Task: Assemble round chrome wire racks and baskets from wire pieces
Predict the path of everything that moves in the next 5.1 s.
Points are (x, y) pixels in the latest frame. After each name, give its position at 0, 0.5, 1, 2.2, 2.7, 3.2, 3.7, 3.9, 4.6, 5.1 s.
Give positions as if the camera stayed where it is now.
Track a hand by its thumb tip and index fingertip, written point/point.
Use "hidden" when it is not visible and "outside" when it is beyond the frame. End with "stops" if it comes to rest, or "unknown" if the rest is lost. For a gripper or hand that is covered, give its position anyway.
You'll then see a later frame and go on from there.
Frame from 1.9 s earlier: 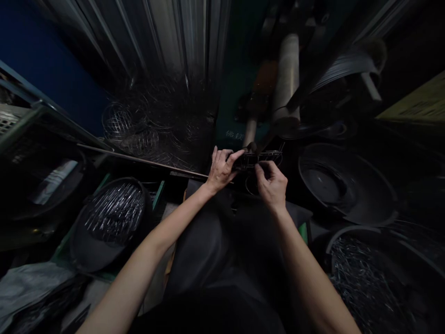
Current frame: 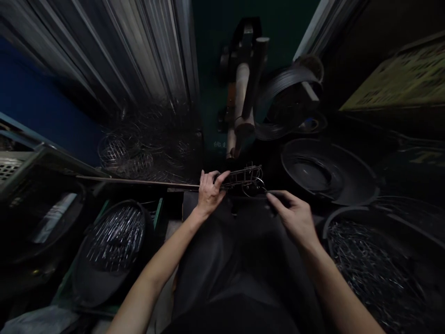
round chrome wire rack frame: (235, 178) (233, 174) (233, 168) (234, 164) (229, 166) (231, 176) (232, 177) (231, 176) (229, 170) (228, 166)
small bent wire piece: (264, 190) (242, 173) (240, 167) hidden hidden hidden hidden hidden hidden hidden
small bent wire piece: hidden hidden hidden hidden hidden hidden (286, 197) (253, 179) (238, 166) (236, 161)
left hand: (222, 187)/(227, 172) (224, 184)/(230, 171) (223, 178)/(230, 165) (223, 177)/(217, 157) (211, 178)/(203, 165) (214, 185)/(212, 170) (224, 186)/(226, 169) (226, 185)/(228, 168) (225, 180)/(226, 164) (225, 177)/(224, 161)
right hand: (267, 195)/(265, 195) (239, 175)/(241, 177) (238, 168)/(239, 170) (259, 174)/(261, 170) (328, 265)/(335, 269) (337, 256)/(341, 256) (287, 198)/(288, 194) (254, 180)/(253, 179) (239, 165)/(241, 167) (237, 162)/(238, 163)

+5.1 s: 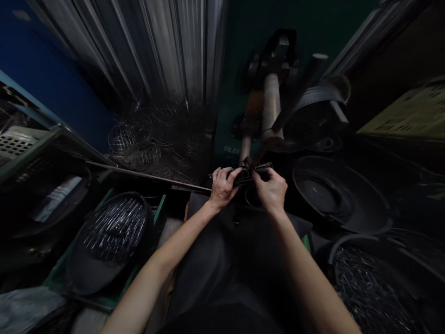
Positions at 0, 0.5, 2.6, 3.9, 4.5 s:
round chrome wire rack frame: (243, 173) (242, 172) (250, 188) (244, 175) (244, 172)
small bent wire piece: hidden hidden (350, 292) (255, 176) (254, 172)
left hand: (237, 183)/(240, 168) (235, 182)/(239, 166) (231, 194)/(233, 179) (235, 186)/(237, 170) (236, 181)/(238, 167)
right hand: (254, 171)/(254, 173) (255, 170)/(254, 170) (357, 286)/(351, 287) (254, 178)/(253, 180) (254, 173)/(253, 176)

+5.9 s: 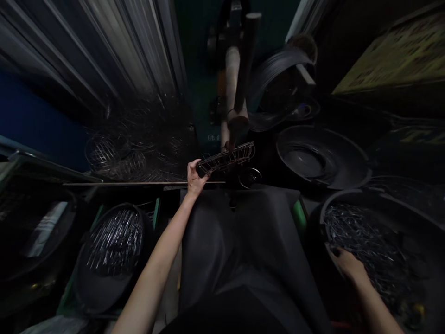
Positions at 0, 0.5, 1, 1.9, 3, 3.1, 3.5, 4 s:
round chrome wire rack frame: (225, 160) (224, 159) (232, 175) (227, 171) (226, 164) (226, 164) (227, 161) (224, 160)
small bent wire piece: hidden hidden hidden (246, 175) (236, 165) (235, 164) (234, 161) (233, 159)
left hand: (209, 172)/(199, 160) (209, 173)/(199, 163) (214, 186)/(209, 171) (222, 182)/(221, 165) (220, 176)/(219, 160) (220, 176)/(219, 159) (221, 173)/(218, 157) (218, 171)/(217, 154)
right hand: (326, 247)/(328, 255) (331, 259)/(326, 258) unknown

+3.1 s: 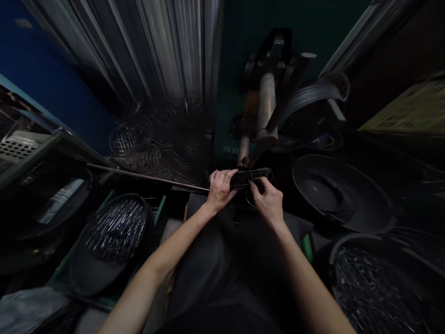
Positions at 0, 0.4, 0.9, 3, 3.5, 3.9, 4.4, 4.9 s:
round chrome wire rack frame: (243, 177) (244, 175) (242, 173) (245, 190) (243, 187) (242, 180) (242, 174) (242, 173)
small bent wire piece: hidden hidden hidden (325, 248) (257, 189) (253, 180) (252, 174) (252, 171)
left hand: (234, 188)/(237, 171) (235, 185)/(236, 169) (232, 182)/(236, 166) (226, 194)/(221, 176) (234, 194)/(240, 179) (235, 189)/(239, 175) (233, 183)/(237, 169) (235, 181)/(238, 166)
right hand: (252, 182)/(251, 184) (251, 179)/(250, 181) (252, 177)/(250, 179) (316, 244)/(317, 245) (257, 190)/(257, 194) (253, 182)/(253, 184) (251, 176)/(252, 178) (251, 172)/(252, 175)

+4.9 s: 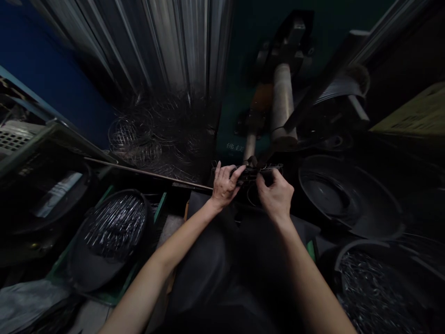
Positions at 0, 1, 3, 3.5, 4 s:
round chrome wire rack frame: (249, 173) (251, 174) (249, 174) (244, 176) (240, 183)
left hand: (240, 182)/(244, 167) (240, 182)/(242, 167) (232, 186)/(218, 161) (223, 187)/(221, 172) (220, 198)/(220, 176)
right hand: (260, 174)/(260, 177) (259, 176)/(259, 177) (346, 261)/(351, 272) (344, 297)/(350, 308) (343, 268)/(336, 259)

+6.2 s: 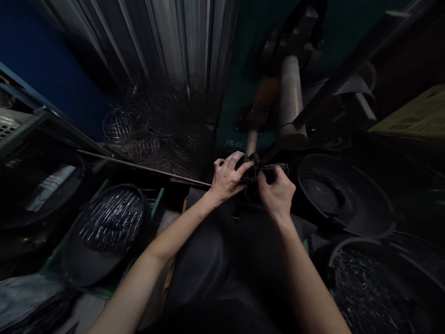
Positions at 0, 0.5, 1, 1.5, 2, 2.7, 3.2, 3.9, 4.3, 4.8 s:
round chrome wire rack frame: (254, 173) (253, 171) (252, 170) (255, 172) (265, 236) (267, 242) (269, 256) (272, 253) (243, 244) (248, 253)
left hand: (242, 182)/(251, 162) (241, 180)/(252, 161) (241, 179)/(248, 157) (242, 179)/(248, 156) (250, 235)/(273, 221) (247, 224)/(252, 225) (250, 249)/(254, 249) (237, 226)/(230, 217) (223, 233)/(213, 226) (212, 237)/(205, 233)
right hand: (261, 172)/(262, 175) (261, 171)/(260, 172) (316, 231)/(317, 230) (319, 244)/(315, 241) (302, 226)/(297, 214) (261, 216)/(259, 215) (279, 216)/(275, 217) outside/(435, 232) (378, 286)/(394, 307) unknown

